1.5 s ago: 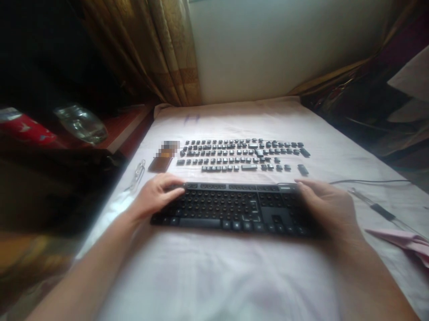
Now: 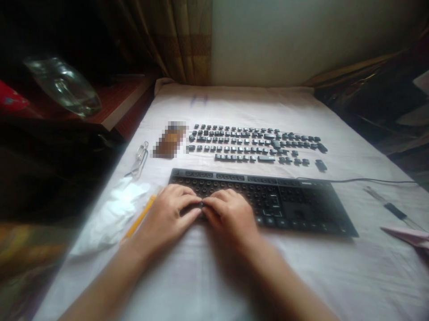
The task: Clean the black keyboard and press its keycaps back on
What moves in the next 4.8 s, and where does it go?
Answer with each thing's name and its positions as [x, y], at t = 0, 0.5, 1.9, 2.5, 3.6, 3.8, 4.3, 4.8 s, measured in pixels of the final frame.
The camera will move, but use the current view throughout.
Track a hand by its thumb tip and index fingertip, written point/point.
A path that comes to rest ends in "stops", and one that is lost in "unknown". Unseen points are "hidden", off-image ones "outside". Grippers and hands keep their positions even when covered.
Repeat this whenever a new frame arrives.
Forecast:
black keyboard: [255, 202] [255, 202] [255, 202] [255, 202] [247, 198] [247, 197] [262, 191] [258, 194]
black keycap: [202, 205] [201, 206] [201, 207] [201, 207] [221, 194] stops
left hand: [198, 208]/[201, 202] [195, 208]/[201, 204] [192, 218]/[200, 210] [194, 218]/[200, 211] [184, 206]/[187, 187] [182, 201]/[182, 182] [200, 190]/[199, 176] [191, 154]/[191, 151]
right hand: [204, 206]/[202, 205] [205, 206]/[203, 206] [207, 205]/[201, 202] [207, 205]/[202, 203] [313, 186]/[306, 173] [334, 193]/[336, 183] [343, 182]/[343, 171] [304, 155]/[293, 151]

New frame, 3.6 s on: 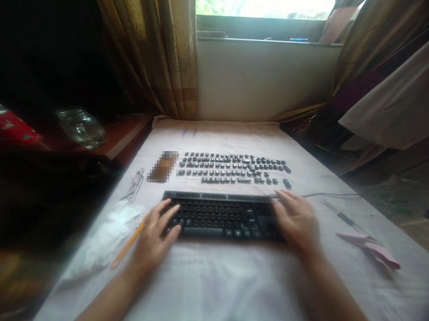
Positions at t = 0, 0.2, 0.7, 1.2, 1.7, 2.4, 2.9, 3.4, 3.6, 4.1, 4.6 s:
black keyboard: [232, 216] [234, 216] [248, 209] [241, 208] [244, 204] stops
black keycap: [204, 179] [204, 179] [204, 179] [204, 179] [205, 179] [204, 178] [215, 212] stops
left hand: [175, 224]/[178, 207] [174, 219]/[174, 203] [189, 209]/[188, 196] [182, 178]/[182, 176] [177, 178]/[182, 178] [180, 178]/[184, 178] [197, 214]/[206, 208] [207, 220]/[214, 216] [206, 222]/[215, 216] stops
right hand: [275, 201]/[272, 191] [297, 207]/[300, 198] [303, 197]/[305, 189] [267, 177]/[261, 174] [207, 179]/[205, 178] [203, 179]/[205, 179] [220, 214]/[216, 211] stops

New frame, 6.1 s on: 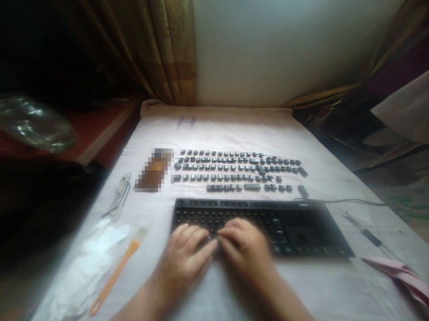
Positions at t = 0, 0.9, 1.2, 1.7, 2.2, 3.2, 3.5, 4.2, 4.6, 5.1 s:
black keycap: [209, 188] [210, 186] [209, 186] [228, 235] [223, 237] [224, 238] [224, 237] hidden hidden hidden
left hand: [207, 254]/[217, 243] [207, 253]/[216, 245] [208, 253]/[216, 243] [208, 254]/[217, 248] [213, 256]/[225, 247] [213, 256]/[225, 245] [213, 255]/[225, 246] [213, 254]/[221, 242] stops
right hand: [223, 233]/[218, 237] [210, 188]/[210, 188] [208, 186]/[208, 186] [234, 238]/[228, 233] [229, 241]/[222, 235] [230, 239]/[223, 237] [229, 238]/[223, 237] [248, 226]/[242, 227] [231, 197]/[227, 199] [214, 189]/[215, 189]

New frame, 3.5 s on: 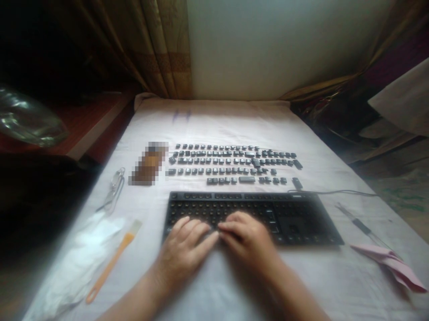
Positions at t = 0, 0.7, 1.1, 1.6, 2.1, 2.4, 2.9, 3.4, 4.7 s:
black keycap: [210, 181] [210, 181] [210, 181] [209, 180] [228, 203] [227, 228] stops
left hand: [207, 245]/[218, 236] [206, 244]/[214, 233] [206, 244]/[213, 234] [206, 244]/[214, 235] [204, 243]/[213, 234] [205, 246]/[214, 239] [214, 245]/[224, 237] stops
right hand: [223, 230]/[217, 229] [241, 217]/[234, 218] [225, 190]/[221, 191] [209, 183]/[210, 182] [231, 203]/[226, 200] [232, 229]/[225, 225] [231, 230]/[224, 224] [231, 229]/[223, 226] [230, 229]/[224, 229]

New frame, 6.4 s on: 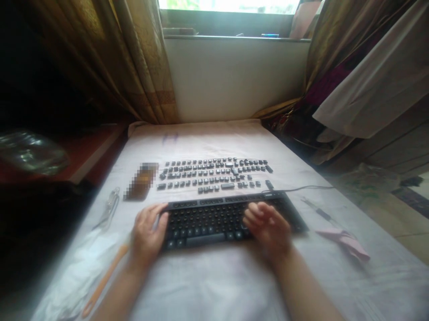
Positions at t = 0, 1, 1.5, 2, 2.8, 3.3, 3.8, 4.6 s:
black keycap: [200, 191] [200, 191] [201, 190] [205, 189] [213, 229] stops
left hand: [164, 214]/[166, 205] [160, 209]/[160, 200] [159, 208]/[161, 201] [160, 209]/[161, 201] [210, 248]/[217, 235] stops
right hand: [265, 203]/[256, 214] [213, 192]/[209, 193] [202, 191]/[200, 190] [207, 192]/[205, 189] [219, 230]/[215, 228] [221, 230]/[216, 228] [221, 228]/[216, 229] [220, 226]/[217, 230]

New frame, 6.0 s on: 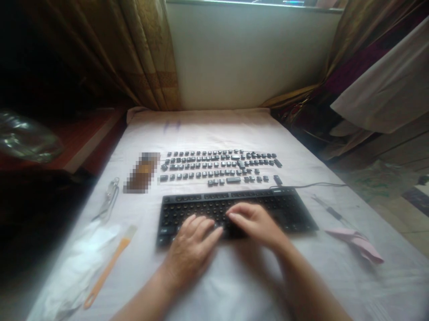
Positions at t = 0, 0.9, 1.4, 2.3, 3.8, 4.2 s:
black keycap: [210, 183] [212, 180] [229, 225] stops
right hand: [230, 214]/[226, 217] [214, 183]/[213, 180] [236, 228]/[228, 223] [235, 224]/[227, 222] [234, 222]/[228, 225] [248, 210]/[244, 211]

